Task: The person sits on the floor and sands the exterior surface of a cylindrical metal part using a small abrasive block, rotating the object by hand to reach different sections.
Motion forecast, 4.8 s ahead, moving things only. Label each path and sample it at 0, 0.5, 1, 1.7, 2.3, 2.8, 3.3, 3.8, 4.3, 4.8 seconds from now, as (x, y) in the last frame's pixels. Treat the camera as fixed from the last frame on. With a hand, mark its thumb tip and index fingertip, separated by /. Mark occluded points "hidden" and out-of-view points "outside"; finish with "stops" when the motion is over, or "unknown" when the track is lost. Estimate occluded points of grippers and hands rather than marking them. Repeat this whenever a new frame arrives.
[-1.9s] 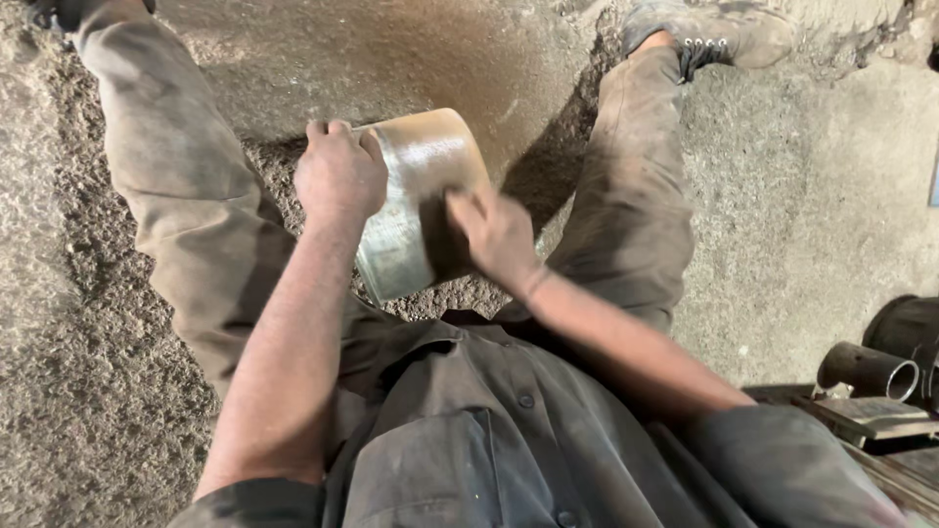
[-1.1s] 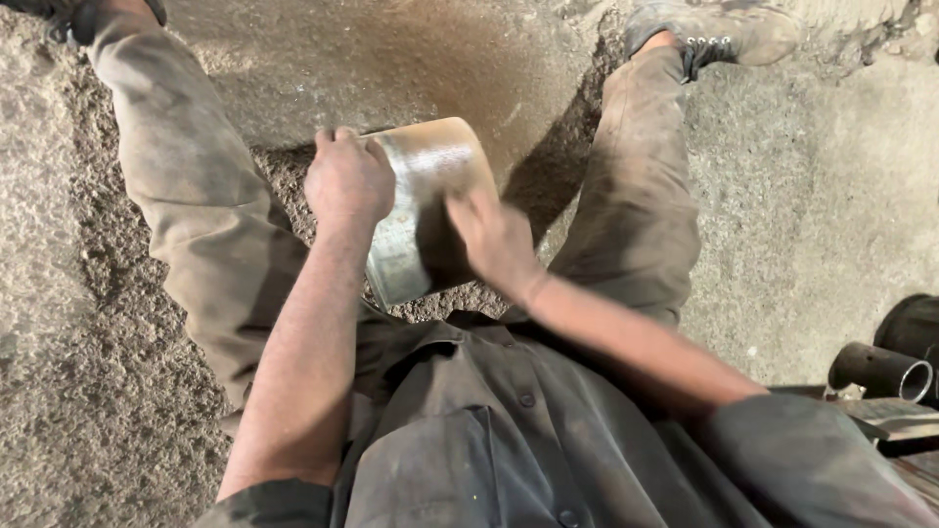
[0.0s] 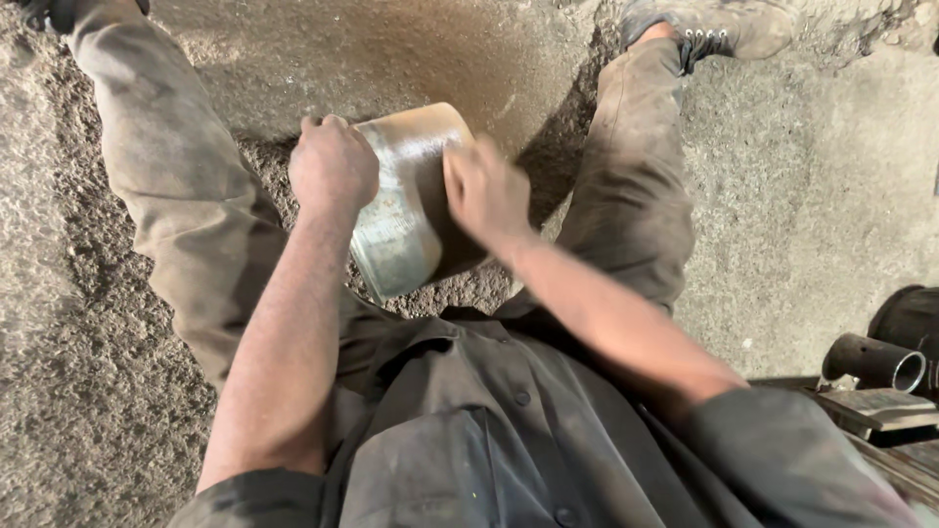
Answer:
small dark abrasive block: hidden hidden (441, 135) (458, 217) (463, 170) (467, 135) (476, 134) (475, 129) stops
right hand: (449, 167)/(451, 166) (442, 159)/(447, 165) (434, 152)/(436, 148) (439, 230)/(436, 214) (435, 156)/(442, 166) (450, 148)/(452, 146) (453, 141)/(454, 137) stops

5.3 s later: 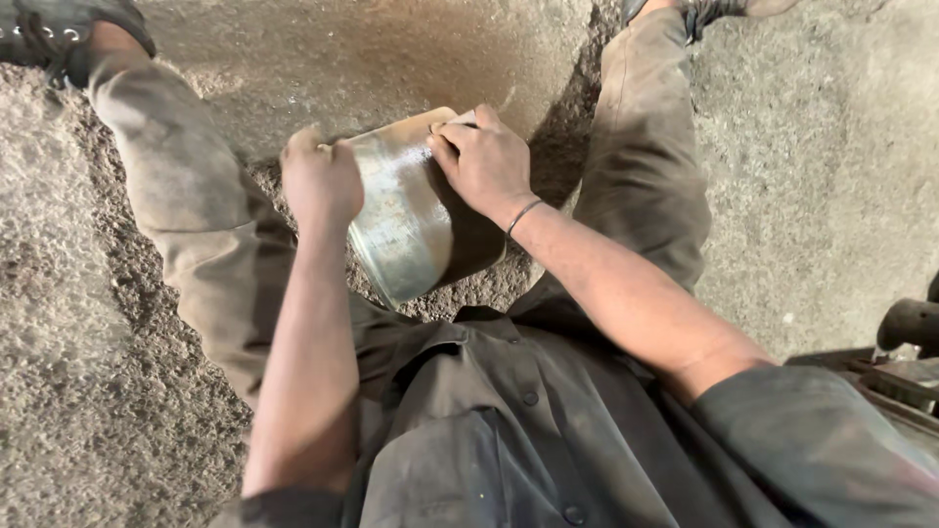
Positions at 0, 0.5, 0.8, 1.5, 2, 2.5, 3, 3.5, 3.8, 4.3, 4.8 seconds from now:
small dark abrasive block: (458, 126) (463, 175) (449, 155) (439, 201) (432, 171) (430, 156) (427, 143) (432, 139) (455, 228) (454, 222) (448, 230)
left hand: (342, 143)/(330, 148) (355, 141)/(350, 167) (350, 135)/(345, 160) (351, 131)/(344, 149) (348, 121)/(340, 144) (341, 117)/(338, 145) (344, 117)/(339, 142) (340, 128)/(338, 142) (335, 112)/(333, 136) (334, 108)/(333, 130) (335, 107)/(333, 127)
right hand: (432, 136)/(439, 131) (446, 201)/(439, 173) (433, 181)/(433, 143) (425, 228)/(417, 187) (382, 245)/(413, 155) (378, 221)/(411, 132) (375, 205)/(407, 114) (385, 194)/(417, 114) (428, 310)/(441, 216) (417, 295)/(432, 199) (419, 304)/(434, 215)

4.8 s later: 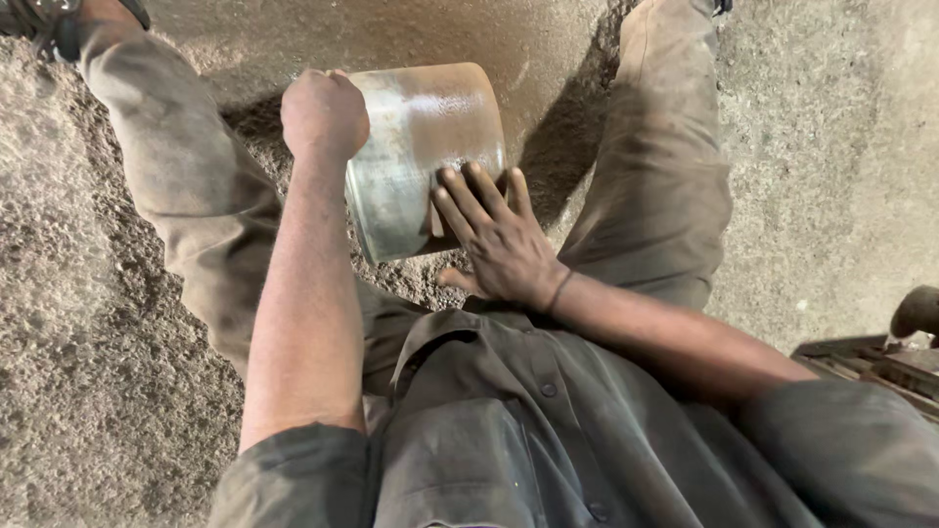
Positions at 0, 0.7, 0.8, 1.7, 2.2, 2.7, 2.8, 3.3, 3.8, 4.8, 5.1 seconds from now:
small dark abrasive block: (458, 199) (431, 119) (437, 130) (433, 122) (450, 115) (467, 92) (469, 136) (469, 136) (472, 128) (464, 151) (451, 136)
left hand: (337, 74)/(336, 96) (340, 75)/(339, 96) (338, 76)/(337, 95) (343, 81)/(339, 105) (343, 87)/(341, 110) (344, 93)/(342, 115) (345, 95)/(342, 115) (344, 97)/(344, 121) (343, 97)/(343, 119) (346, 104)/(346, 123) (348, 105)/(348, 126)
right hand: (429, 278)/(443, 184) (379, 189)/(414, 89) (394, 208)/(420, 103) (384, 200)/(413, 97) (413, 183)/(430, 85) (419, 142)/(449, 80) (432, 204)/(459, 106) (429, 204)/(457, 110) (435, 195)/(465, 104) (443, 233)/(458, 134) (430, 205)/(441, 112)

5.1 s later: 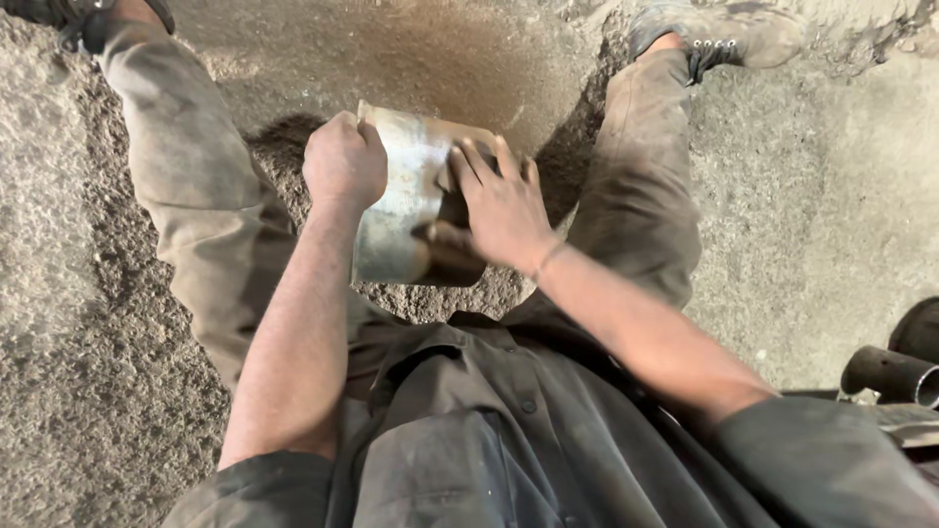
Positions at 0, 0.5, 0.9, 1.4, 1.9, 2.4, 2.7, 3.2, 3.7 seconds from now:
small dark abrasive block: (467, 167) (451, 167) (465, 200) (458, 193) (447, 169) (424, 158) (427, 199) (429, 191) (433, 189)
left hand: (368, 120)/(362, 139) (369, 121)/(362, 139) (371, 122)/(362, 140) (373, 125)/(365, 141) (376, 118)/(372, 135) (359, 109)/(371, 116) (336, 84)/(367, 120) (355, 87)/(369, 127) (361, 100)/(370, 130)
right hand: (435, 229)/(460, 143) (417, 235)/(446, 146) (436, 271)/(457, 180) (428, 265)/(447, 171) (413, 238)/(431, 142) (384, 246)/(417, 142) (409, 286)/(404, 184) (412, 279)/(413, 181) (416, 262)/(415, 172)

